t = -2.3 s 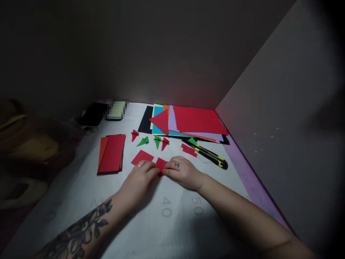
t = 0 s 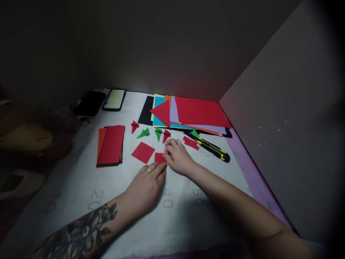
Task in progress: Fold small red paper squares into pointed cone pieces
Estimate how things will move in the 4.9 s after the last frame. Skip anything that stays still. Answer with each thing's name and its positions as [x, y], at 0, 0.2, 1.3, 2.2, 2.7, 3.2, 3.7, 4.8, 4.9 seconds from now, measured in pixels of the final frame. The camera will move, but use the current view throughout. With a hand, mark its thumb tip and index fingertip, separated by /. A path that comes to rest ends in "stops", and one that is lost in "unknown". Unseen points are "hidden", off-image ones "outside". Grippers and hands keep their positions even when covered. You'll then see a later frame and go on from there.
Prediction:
left hand: [157, 182]/[166, 172] [157, 183]/[166, 172] [153, 178]/[160, 174] [151, 163]/[155, 159] [157, 164]/[159, 165] [161, 157]/[160, 161] [160, 157]/[159, 159] [162, 160]/[160, 162] [162, 160]/[160, 162]
right hand: [165, 154]/[165, 157] [165, 154]/[165, 157] [174, 168]/[162, 168] [178, 173]/[164, 172] [176, 169]/[163, 169] [174, 171]/[164, 173] [174, 170]/[163, 173] stops

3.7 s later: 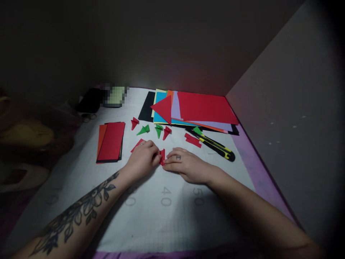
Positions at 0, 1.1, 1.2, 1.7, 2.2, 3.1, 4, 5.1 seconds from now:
left hand: [159, 154]/[159, 157] [161, 157]/[160, 160] [161, 157]/[160, 159] [160, 157]/[158, 159] [160, 156]/[158, 160] [155, 152]/[153, 151] [156, 153]/[157, 146] [157, 155]/[155, 155]
right hand: [173, 168]/[162, 171] [176, 168]/[166, 172] [176, 168]/[164, 171] [174, 168]/[164, 172] [174, 170]/[165, 173] [176, 170]/[164, 173] [177, 173]/[170, 179] [171, 155]/[170, 159]

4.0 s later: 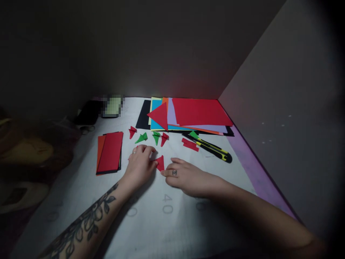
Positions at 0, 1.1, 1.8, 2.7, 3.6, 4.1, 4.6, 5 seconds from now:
small folded red paper: [160, 163] [161, 159] [164, 170] [158, 166] [159, 166] [160, 167] [156, 167] [156, 165]
left hand: [155, 161]/[155, 153] [156, 163]/[154, 163] [156, 175]/[159, 174] [162, 167]/[158, 163] [162, 168]/[160, 162] [163, 169]/[163, 165] [162, 168]/[163, 166] [159, 165]/[157, 161]
right hand: [177, 179]/[170, 186] [169, 162]/[169, 165] [170, 170]/[171, 170] [171, 168]/[166, 168] [167, 169]/[165, 169] [167, 166]/[169, 165] [168, 167]/[166, 164] [171, 162]/[172, 158]

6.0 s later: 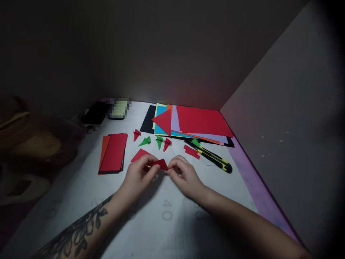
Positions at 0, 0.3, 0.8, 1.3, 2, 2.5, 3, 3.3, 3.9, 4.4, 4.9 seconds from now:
small folded red paper: [161, 165] [169, 168] [175, 175] [175, 168] [170, 169] [169, 168] [167, 171] [166, 171] [169, 170] [174, 177] [172, 178]
left hand: [159, 166]/[158, 164] [161, 171]/[161, 159] [164, 173]/[163, 176] [161, 175]/[168, 174] [165, 173]/[162, 170] [164, 174]/[160, 172] [165, 174]/[165, 171] [166, 175]/[165, 168] [165, 174]/[162, 171] [166, 175]/[160, 164] [163, 173]/[161, 166]
right hand: [169, 170]/[170, 171] [167, 171]/[171, 170] [166, 175]/[171, 173] [170, 173]/[172, 171] [167, 174]/[169, 177] [168, 174]/[170, 168] [169, 173]/[164, 173] [169, 173]/[167, 174] [173, 174]/[171, 176] [172, 182]/[165, 180] [171, 184]/[162, 186]

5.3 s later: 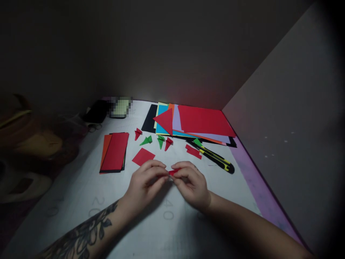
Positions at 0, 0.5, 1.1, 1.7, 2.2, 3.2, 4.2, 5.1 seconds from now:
small folded red paper: [173, 173] [173, 174] [179, 174] [172, 164] [180, 161] [166, 163] [168, 168] [170, 163]
left hand: [164, 176]/[168, 176] [169, 178]/[166, 178] [167, 176]/[167, 176] [162, 164]/[157, 161] [163, 169]/[162, 165] [170, 177]/[161, 159] [163, 172]/[167, 167] [164, 170]/[161, 173]
right hand: [176, 177]/[174, 179] [176, 177]/[177, 179] [171, 174]/[176, 165] [169, 171]/[171, 160] [175, 163]/[176, 166] [169, 168]/[172, 168] [173, 169]/[171, 167] [171, 167]/[175, 168]

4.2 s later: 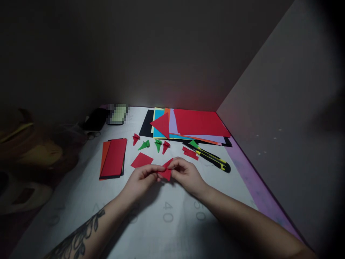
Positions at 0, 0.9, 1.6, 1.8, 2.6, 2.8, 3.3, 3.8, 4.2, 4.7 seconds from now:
small folded red paper: [166, 171] [167, 166] [165, 169] [165, 169] [167, 179] [166, 179] [155, 166] [170, 165] [163, 172] [168, 173]
left hand: [161, 175]/[165, 170] [161, 173]/[159, 175] [164, 173]/[160, 164] [164, 172]/[159, 164] [166, 179]/[162, 166] [166, 179]/[160, 169] [156, 167]/[149, 160] [163, 174]/[158, 166] [160, 171]/[158, 169] [162, 173]/[163, 169]
right hand: [170, 171]/[169, 170] [168, 170]/[172, 170] [167, 168]/[173, 165] [167, 170]/[173, 163] [169, 175]/[172, 169] [167, 173]/[172, 167] [169, 170]/[174, 166] [171, 165]/[173, 170] [167, 176]/[163, 166] [172, 169]/[165, 166]

